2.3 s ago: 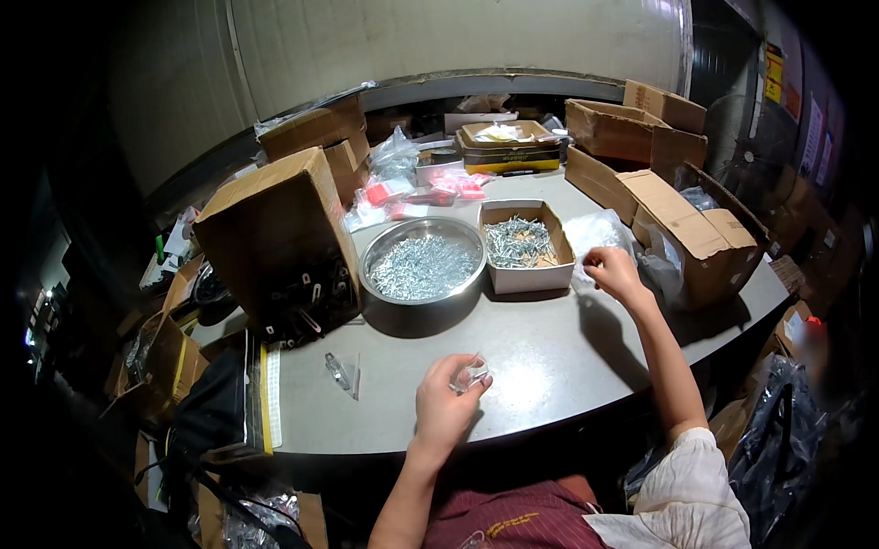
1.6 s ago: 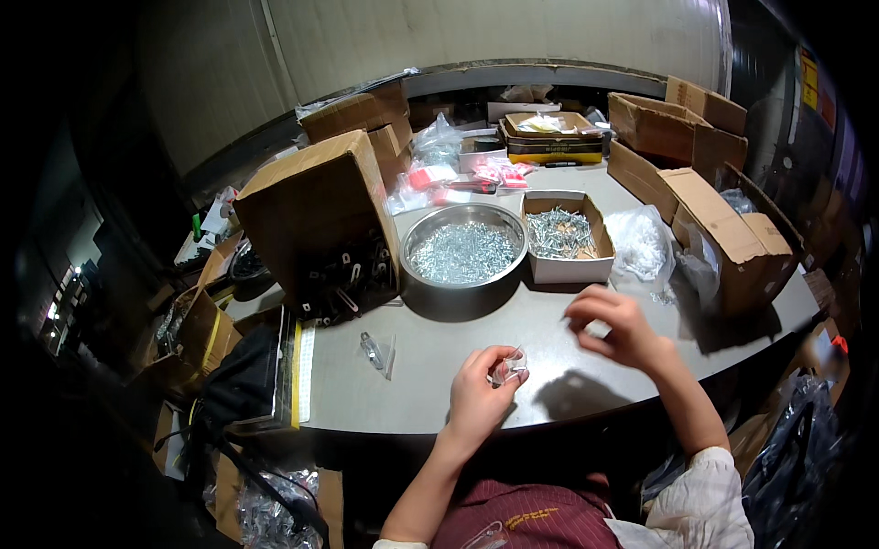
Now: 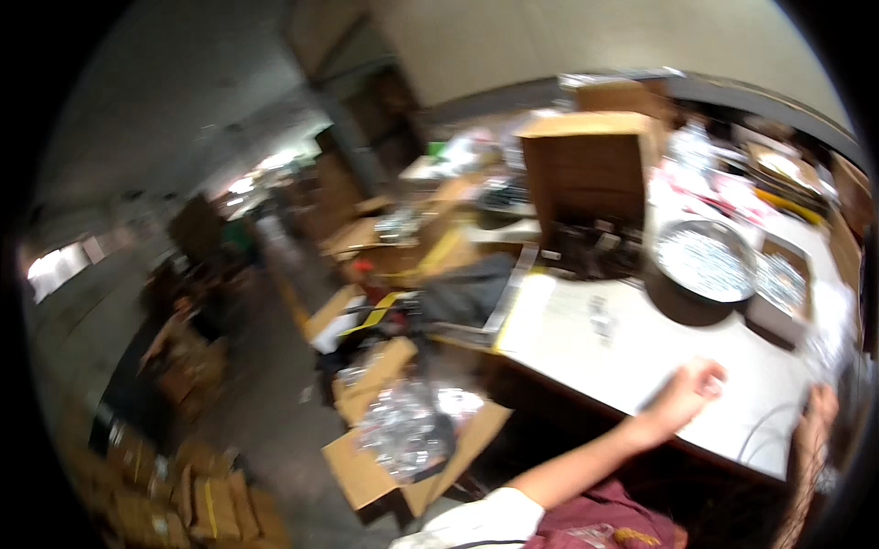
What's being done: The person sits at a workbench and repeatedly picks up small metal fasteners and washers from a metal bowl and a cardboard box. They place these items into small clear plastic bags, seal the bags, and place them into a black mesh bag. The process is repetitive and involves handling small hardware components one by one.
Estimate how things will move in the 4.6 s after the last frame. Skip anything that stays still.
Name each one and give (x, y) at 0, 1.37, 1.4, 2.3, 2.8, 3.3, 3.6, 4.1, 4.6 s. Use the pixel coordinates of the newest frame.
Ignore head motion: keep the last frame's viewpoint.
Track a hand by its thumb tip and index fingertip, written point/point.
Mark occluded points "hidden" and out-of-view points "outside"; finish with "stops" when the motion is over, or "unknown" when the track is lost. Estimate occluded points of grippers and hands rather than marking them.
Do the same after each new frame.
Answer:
small clear plastic bag of hardware: (711, 387) (712, 407) (713, 406) (621, 403) hidden hidden hidden hidden hidden
small clear plastic bag with metal bracket: (602, 321) (602, 321) (602, 321) (602, 321) (602, 321) (625, 319) (586, 355) (590, 365) (597, 371)
left hand: (716, 393)/(722, 380) (717, 412)/(723, 395) (717, 411)/(723, 394) (616, 393)/(614, 388) (400, 410)/(400, 409) (420, 413)/(417, 403) (558, 388)/(546, 358) (598, 371)/(575, 380) (605, 382)/(596, 372)
right hand: (810, 412)/(812, 391) (733, 406)/(734, 387) (735, 407)/(734, 388) (629, 401)/(632, 387) (572, 382)/(573, 376) (651, 319)/(638, 307) (618, 347)/(612, 342) (619, 285)/(610, 274) (622, 281)/(618, 277)

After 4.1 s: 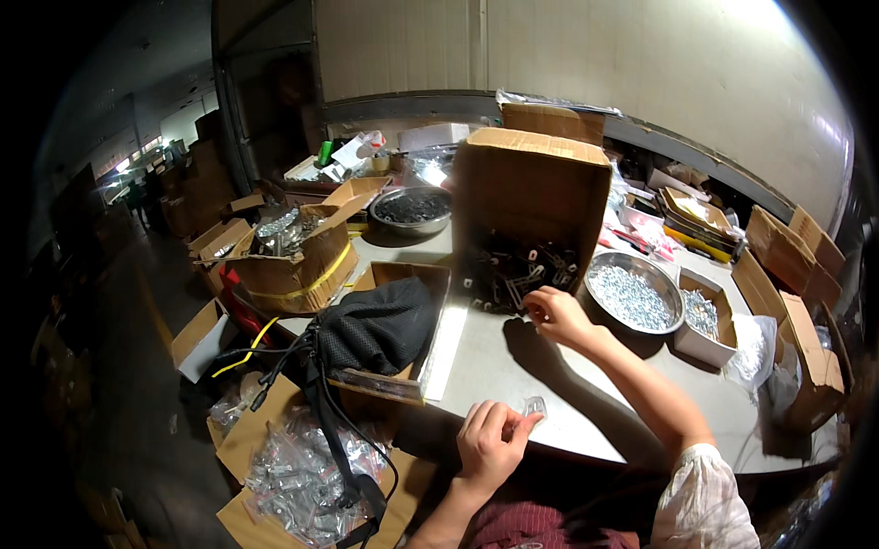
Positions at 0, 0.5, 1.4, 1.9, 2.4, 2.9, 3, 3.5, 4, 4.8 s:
small clear plastic bag with metal bracket: (532, 409) (535, 414) (552, 399) (584, 402) (586, 392) (538, 382) (532, 384) (564, 384) (611, 358) (649, 373)
slotted metal bracket: hidden (525, 312) (536, 354) (551, 349) (566, 344) (579, 339) (579, 332) (583, 336) stops
left hand: (536, 413)/(513, 426) (542, 422)/(532, 413) (567, 403)/(549, 396) (596, 397)/(588, 390) (593, 396)/(584, 387) (538, 374)/(536, 361) (532, 377)/(530, 367) (578, 381)/(572, 368) (631, 370)/(624, 367) (667, 379)/(662, 375)
right hand: (537, 317)/(527, 305) (544, 313)/(539, 309) (566, 336)/(561, 330) (611, 405)/(607, 399) (617, 385)/(614, 384) (594, 331)/(596, 335) (585, 336)/(587, 333) (595, 384)/(584, 382) (632, 330)/(629, 320) (637, 312)/(631, 307)

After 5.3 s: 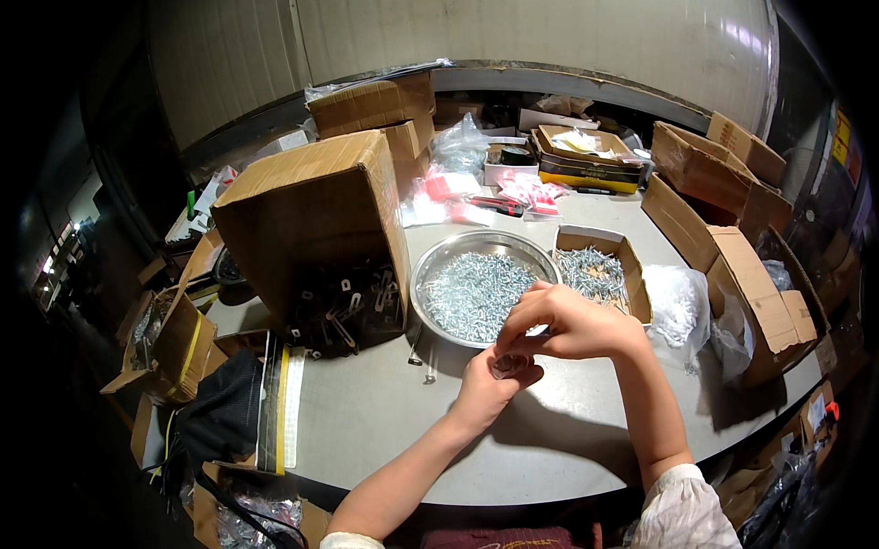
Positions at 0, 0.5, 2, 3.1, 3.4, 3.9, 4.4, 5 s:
small clear plastic bag with metal bracket: (508, 365) (509, 366) (511, 372) (525, 405) (539, 409) (537, 431) (527, 420) (528, 420)
white plastic wall plug: hidden hidden hidden (664, 337) (600, 380) hidden hidden hidden
left hand: (538, 370)/(531, 358) (538, 375)/(531, 363) (542, 377)/(534, 366) (552, 390)/(549, 387) (567, 420)/(560, 410) (558, 405)/(557, 397) (538, 382)/(537, 385) (541, 384)/(536, 390)
right hand: (520, 353)/(509, 345) (578, 317)/(594, 307) (540, 351)/(517, 334) (662, 342)/(662, 338) (603, 390)/(603, 377) (660, 369)/(661, 351) (656, 430)/(678, 390) (629, 450)/(639, 430)

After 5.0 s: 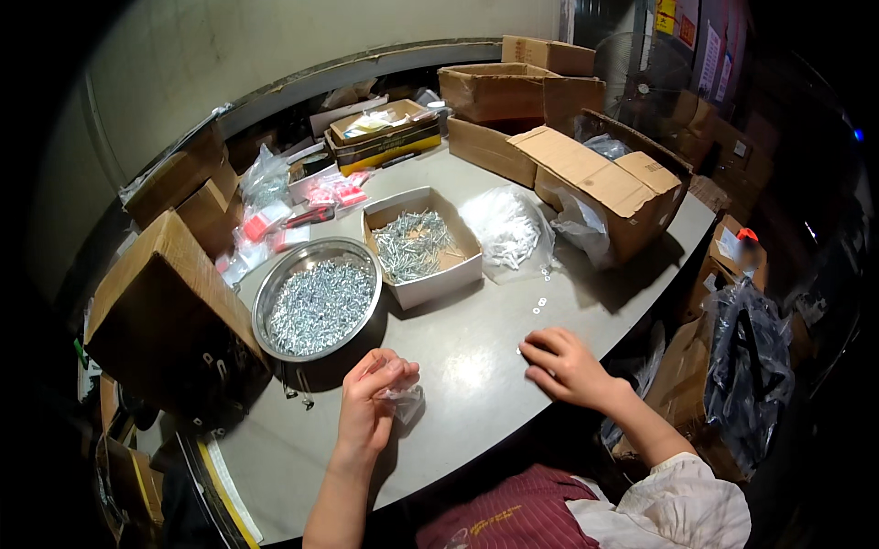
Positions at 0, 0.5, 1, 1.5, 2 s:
small clear plastic bag with metal bracket: (404, 398) (405, 401) (420, 384) (407, 379) (406, 371)
left hand: (395, 361)/(396, 367) (400, 360)/(395, 370) (442, 385)/(437, 370) (412, 364)/(416, 352) (382, 352)/(382, 353)
right hand: (532, 375)/(530, 353) (510, 439)/(502, 433) (436, 366)/(419, 362) (422, 358)/(418, 349) (414, 350)/(412, 340)

